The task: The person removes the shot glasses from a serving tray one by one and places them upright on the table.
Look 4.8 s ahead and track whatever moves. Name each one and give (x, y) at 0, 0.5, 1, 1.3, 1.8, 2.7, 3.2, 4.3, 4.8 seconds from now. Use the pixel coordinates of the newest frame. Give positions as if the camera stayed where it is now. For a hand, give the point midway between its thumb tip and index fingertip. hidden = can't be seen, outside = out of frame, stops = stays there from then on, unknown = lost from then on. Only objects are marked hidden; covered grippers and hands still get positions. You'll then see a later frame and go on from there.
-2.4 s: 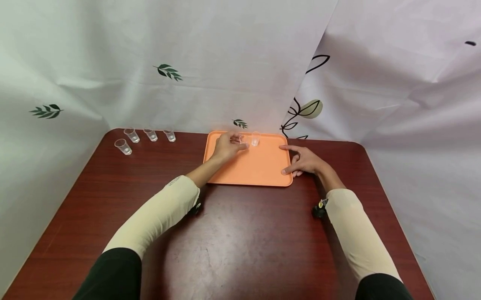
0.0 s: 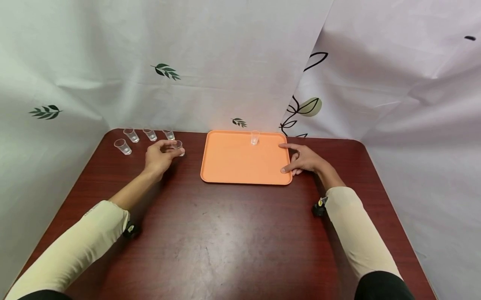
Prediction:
clear shot glass: (178, 148) (160, 147) (150, 147) (148, 147) (145, 147) stops
left hand: (175, 146) (157, 144) (146, 144) (144, 142) (139, 144) (163, 152) (185, 149) (231, 143) (240, 140)

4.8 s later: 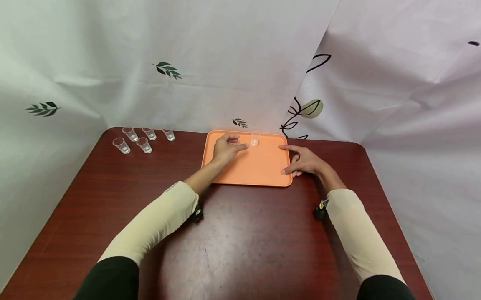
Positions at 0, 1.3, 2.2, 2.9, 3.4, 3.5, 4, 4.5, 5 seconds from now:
clear shot glass: (256, 139) (254, 139) (248, 140) (236, 139) (219, 137) (216, 136) (201, 137) (187, 144) (174, 145)
left hand: (240, 141) (253, 136) (247, 136) (233, 135) (216, 132) (213, 133) (197, 134) (183, 142) (170, 142)

